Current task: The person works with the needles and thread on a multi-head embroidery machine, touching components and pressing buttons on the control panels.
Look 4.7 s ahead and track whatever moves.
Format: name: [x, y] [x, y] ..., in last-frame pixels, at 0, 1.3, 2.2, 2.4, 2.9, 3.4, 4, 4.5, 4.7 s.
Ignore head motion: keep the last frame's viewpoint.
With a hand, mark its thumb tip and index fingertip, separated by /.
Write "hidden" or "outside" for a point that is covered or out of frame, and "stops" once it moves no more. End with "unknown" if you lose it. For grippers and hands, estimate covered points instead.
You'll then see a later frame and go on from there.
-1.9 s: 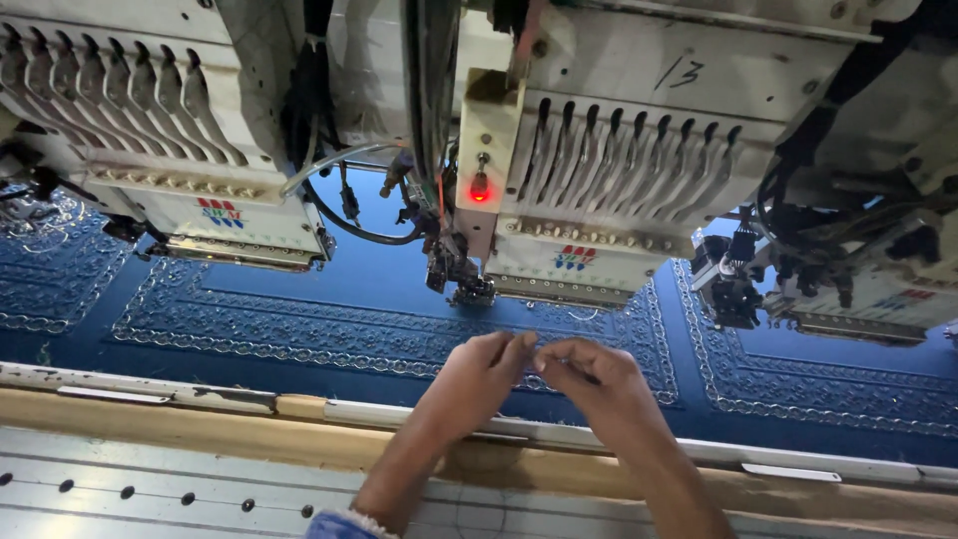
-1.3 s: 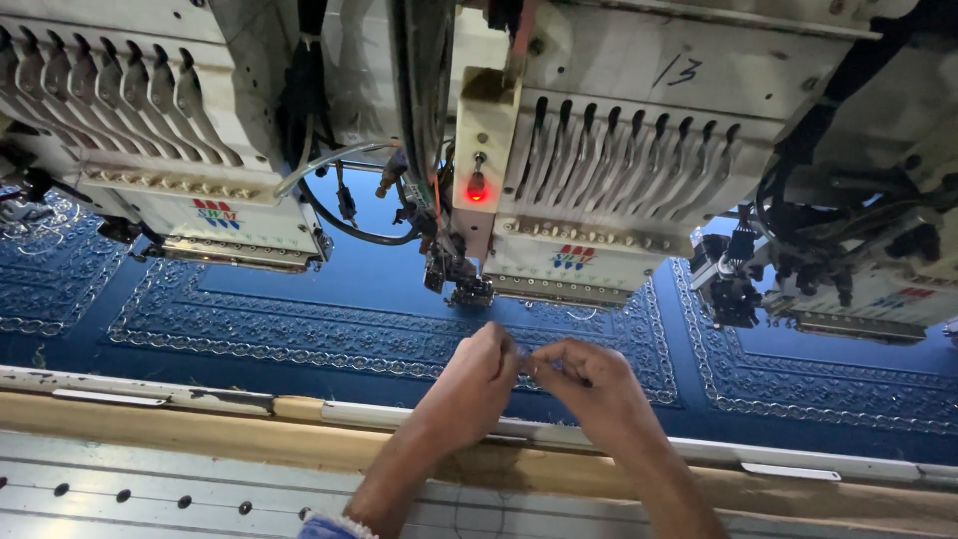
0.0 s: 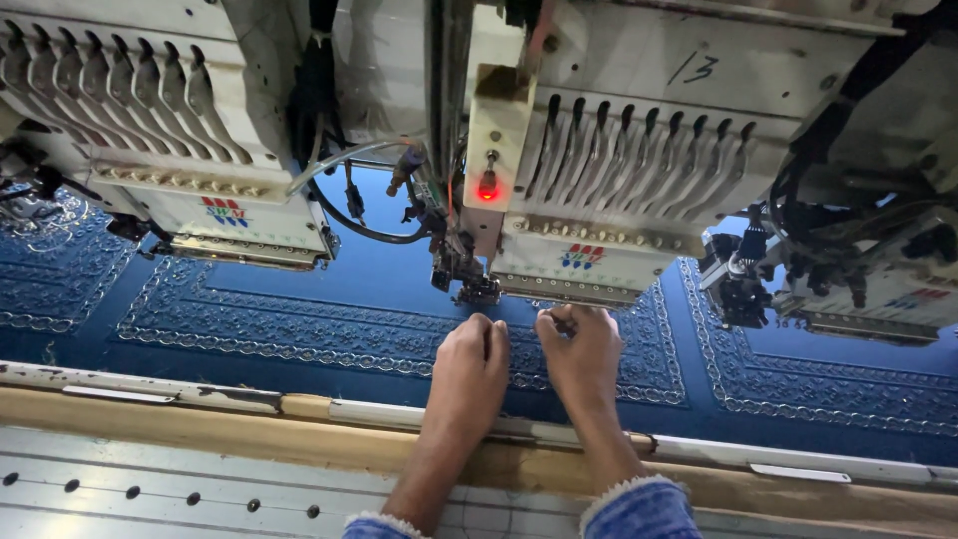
left hand: [499, 324]/[501, 354] [503, 332]/[509, 323] [527, 341]/[526, 315] [528, 339]/[527, 315] [524, 340]/[521, 308] stops

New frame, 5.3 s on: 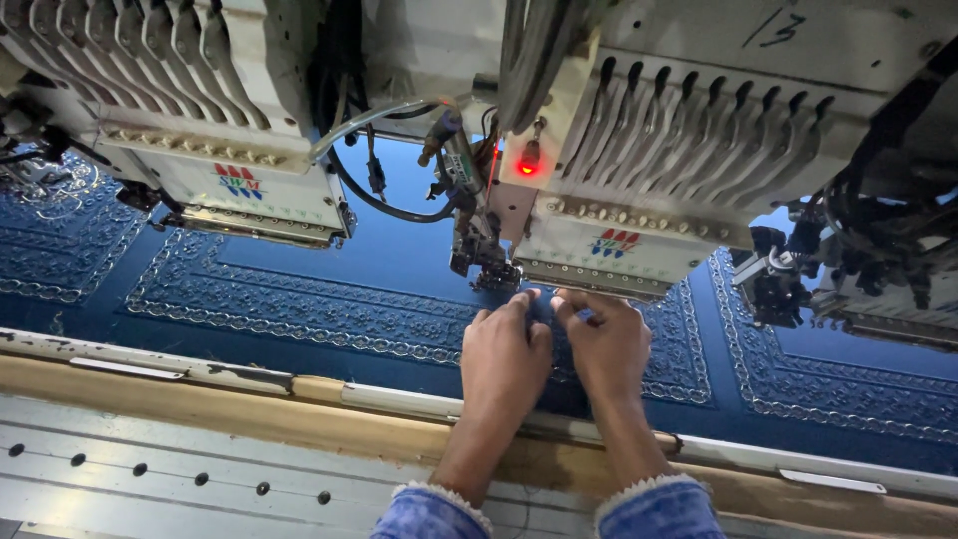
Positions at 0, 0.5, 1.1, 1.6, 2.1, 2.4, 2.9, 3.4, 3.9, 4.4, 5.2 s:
thin embroidery thread: [545, 295] [554, 297] [553, 298] [559, 339] [555, 302] hidden hidden hidden hidden hidden hidden
left hand: [535, 324]/[531, 295] [550, 300]/[544, 292] [543, 302]/[541, 310] [546, 419]/[550, 402] [541, 393]/[543, 366] [530, 485]/[516, 469] [543, 519]/[538, 510] unknown
right hand: [559, 305]/[559, 294] [562, 312]/[559, 290] [583, 328]/[567, 301] [561, 315]/[562, 316] [572, 272]/[572, 270] [652, 338]/[616, 343] [653, 446]/[626, 444] unknown

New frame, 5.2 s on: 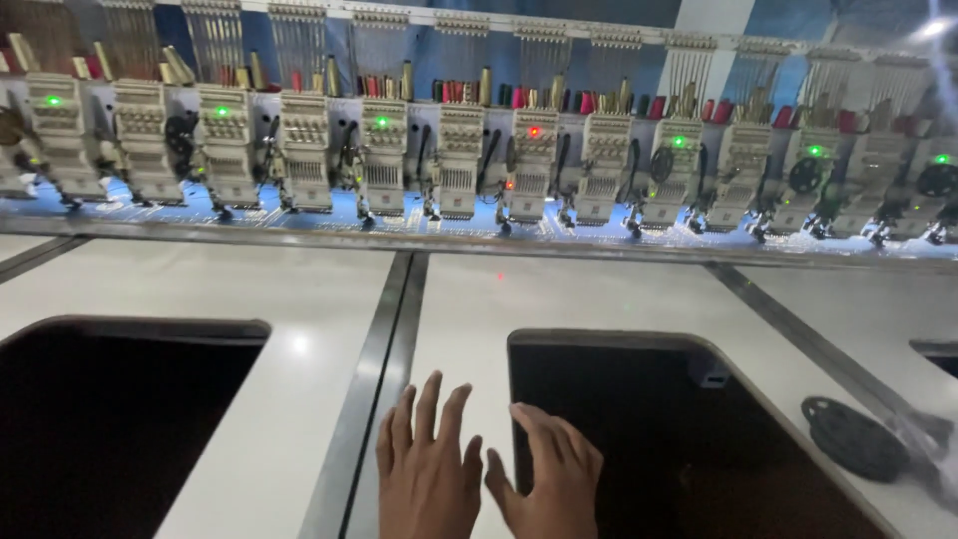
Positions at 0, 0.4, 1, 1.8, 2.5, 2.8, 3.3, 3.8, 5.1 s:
left hand: [475, 444]/[467, 390] outside outside outside outside/[417, 492] [550, 419]/[527, 365] [603, 297]/[595, 270] [563, 287]/[562, 286] [523, 213]/[525, 216]
right hand: [494, 452]/[513, 410] outside outside outside outside [600, 465]/[600, 433] [634, 304]/[632, 293] [599, 270]/[595, 265] [537, 213]/[534, 219]

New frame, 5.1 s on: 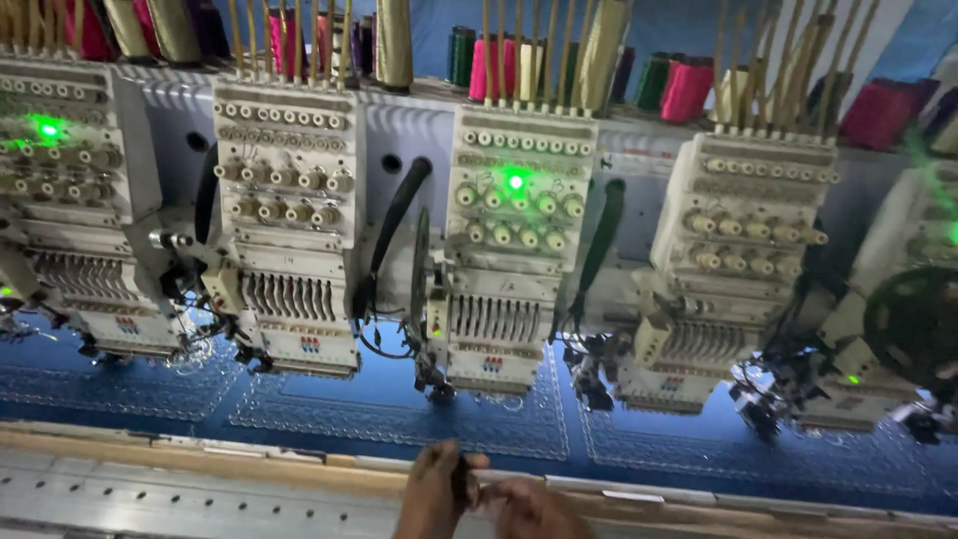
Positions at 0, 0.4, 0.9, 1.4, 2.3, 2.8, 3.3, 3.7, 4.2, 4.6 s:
thin embroidery thread: [473, 479] [479, 333] [472, 340] [468, 352] [479, 281] stops
left hand: [461, 445]/[468, 456] [464, 348]/[463, 376] [458, 354]/[466, 370] [462, 361]/[474, 372] [476, 276]/[489, 294] [477, 272]/[492, 287] [476, 268]/[490, 282] [479, 266]/[489, 282] [479, 271]/[485, 282] [481, 273]/[491, 287]
right hand: [499, 475]/[491, 491] [503, 317]/[492, 320] [505, 308]/[496, 304] [502, 275]/[503, 262] [491, 246]/[503, 229] [489, 245]/[504, 227] [491, 253]/[503, 223] [493, 246]/[496, 232] [501, 251]/[503, 231] [504, 251]/[498, 219]

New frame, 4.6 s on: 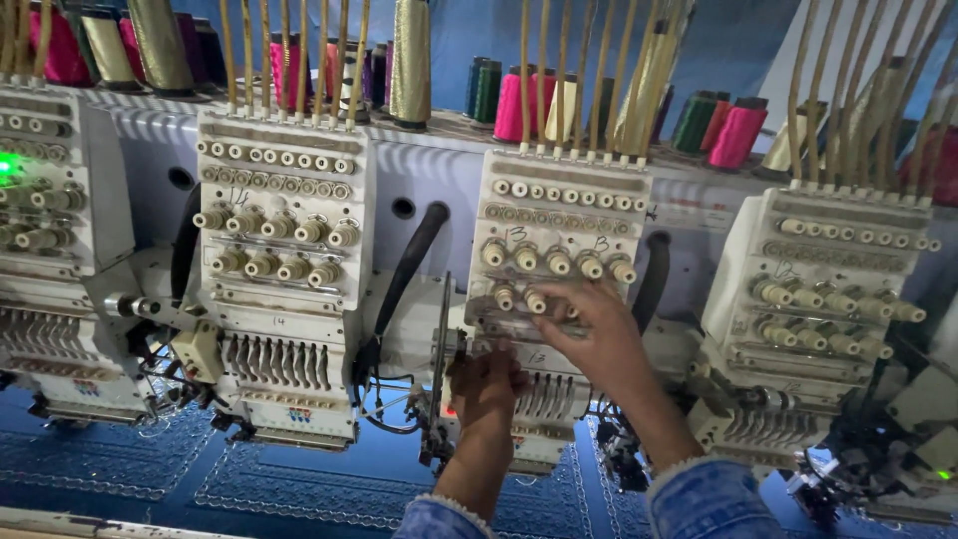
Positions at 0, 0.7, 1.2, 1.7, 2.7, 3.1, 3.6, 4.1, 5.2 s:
thin embroidery thread: [503, 346] [481, 461] [490, 456] [497, 452] [498, 462] [499, 423] [488, 439] [489, 445] [489, 463]
left hand: [505, 341]/[516, 357] [484, 461]/[485, 494] outside [496, 459]/[501, 454] [499, 469]/[498, 471] [501, 447]/[514, 437] [493, 460]/[503, 457] [488, 471]/[500, 466] [488, 482]/[494, 476]
right hand: [540, 325]/[533, 286] [552, 455]/[549, 461] [496, 472]/[497, 459] [519, 534]/[512, 534] [526, 318]/[537, 301] [521, 315]/[546, 306] [519, 323]/[533, 302] [514, 314]/[542, 305] [518, 319]/[545, 302]

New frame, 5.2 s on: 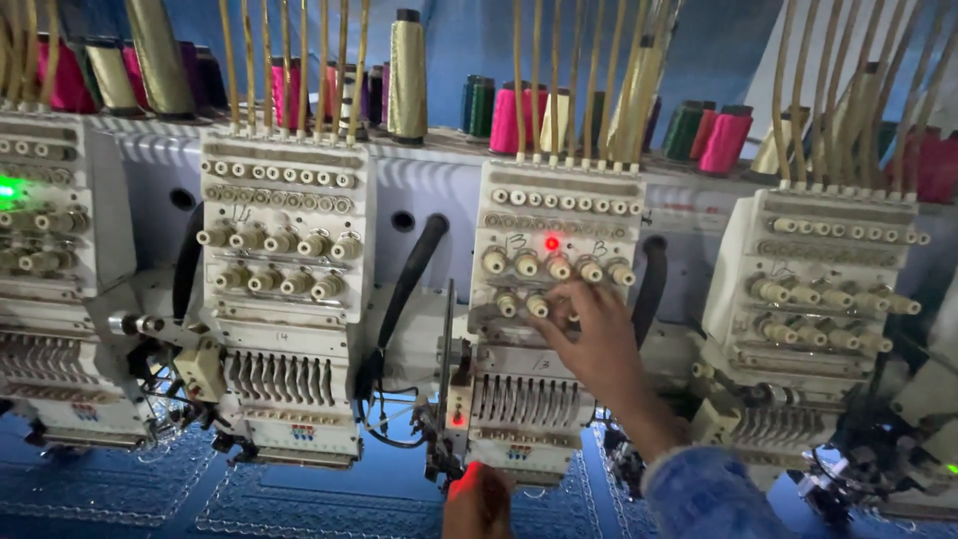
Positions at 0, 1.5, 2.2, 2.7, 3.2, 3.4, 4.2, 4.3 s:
thin embroidery thread: [497, 472] [478, 528] outside [486, 512] [505, 496] stops
left hand: [497, 491]/[503, 485] outside outside outside [498, 497]/[493, 511] [493, 494]/[498, 501] [483, 488]/[502, 512] [481, 478]/[510, 523]
right hand: [522, 322]/[548, 305] [521, 321]/[554, 310] [527, 536]/[511, 530] outside/[491, 509] [517, 501]/[514, 508] stops

